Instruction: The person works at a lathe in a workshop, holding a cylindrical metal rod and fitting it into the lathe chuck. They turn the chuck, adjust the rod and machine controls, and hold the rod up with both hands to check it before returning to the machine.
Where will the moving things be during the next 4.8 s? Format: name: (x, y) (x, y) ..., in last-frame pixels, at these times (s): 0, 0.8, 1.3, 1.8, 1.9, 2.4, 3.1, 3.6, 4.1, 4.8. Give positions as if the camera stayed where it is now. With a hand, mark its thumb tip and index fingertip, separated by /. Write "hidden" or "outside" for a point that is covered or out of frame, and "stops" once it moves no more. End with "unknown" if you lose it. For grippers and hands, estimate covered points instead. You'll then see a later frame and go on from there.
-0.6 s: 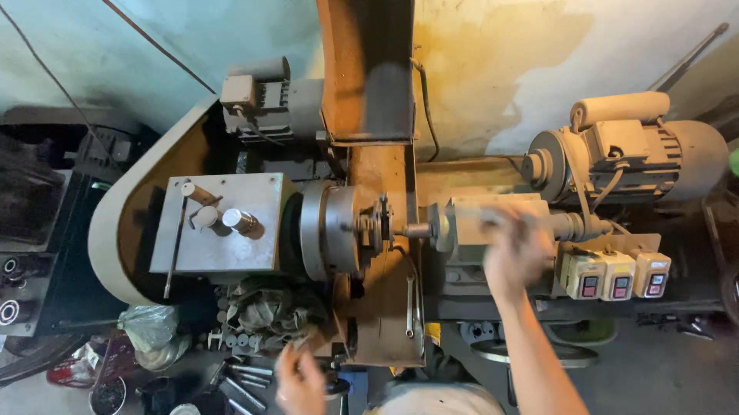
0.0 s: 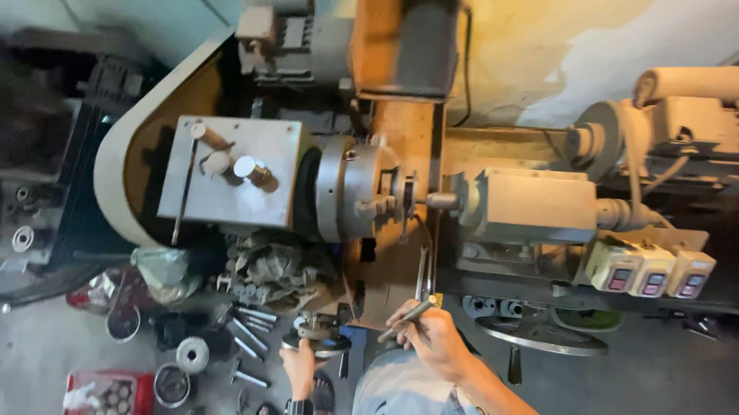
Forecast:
cylindrical metal rod: (408, 318) (519, 148) (520, 148) (517, 147) (516, 146) (519, 147) (499, 279) (409, 320) stops
round steel lathe chuck: (351, 190) (354, 184) (354, 182) (354, 184) (353, 180) (352, 180) (359, 177) stops
small metal handwheel with crank handle: (316, 342) (324, 346) (324, 346) (324, 346) (324, 346) (324, 346) (317, 330) (330, 337) (331, 333) (327, 330)
left hand: (305, 335)/(296, 343) (347, 142)/(327, 130) (344, 201)/(322, 179) (341, 161)/(323, 140) (349, 132)/(332, 114) (344, 166)/(326, 148) (334, 348)/(329, 356) (361, 362)/(357, 363) (324, 347)/(326, 341) (304, 349)/(301, 350)
right hand: (404, 322)/(396, 326) (508, 150)/(506, 143) (505, 144)/(502, 142) (503, 144)/(500, 143) (502, 143)/(499, 142) (507, 142)/(503, 143) (498, 269)/(484, 269) (402, 322)/(394, 323) (399, 325)/(390, 326) (399, 318)/(390, 319)

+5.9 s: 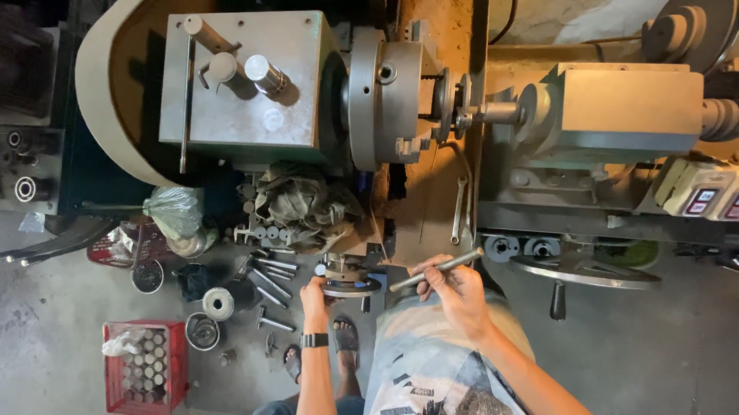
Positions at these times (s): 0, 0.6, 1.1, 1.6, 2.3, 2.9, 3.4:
cylindrical metal rod: (436, 270) (444, 270) (444, 267) (445, 268) (460, 260) (471, 257) (467, 251)
round steel lathe chuck: (385, 100) (385, 100) (385, 100) (385, 100) (385, 100) (373, 124) (384, 130)
small metal handwheel with crank handle: (346, 286) (346, 288) (344, 287) (345, 289) (351, 304) stops
left hand: (321, 277)/(325, 280) (318, 274)/(323, 277) (322, 276)/(322, 284) (325, 281)/(330, 284) (333, 248)/(318, 238) (363, 122)/(336, 100) (369, 98)/(346, 71)
right hand: (428, 271)/(417, 272) (434, 272)/(422, 274) (435, 270)/(423, 271) (436, 271)/(424, 273) (455, 261)/(443, 260) (468, 254)/(454, 255) (464, 251)/(453, 251)

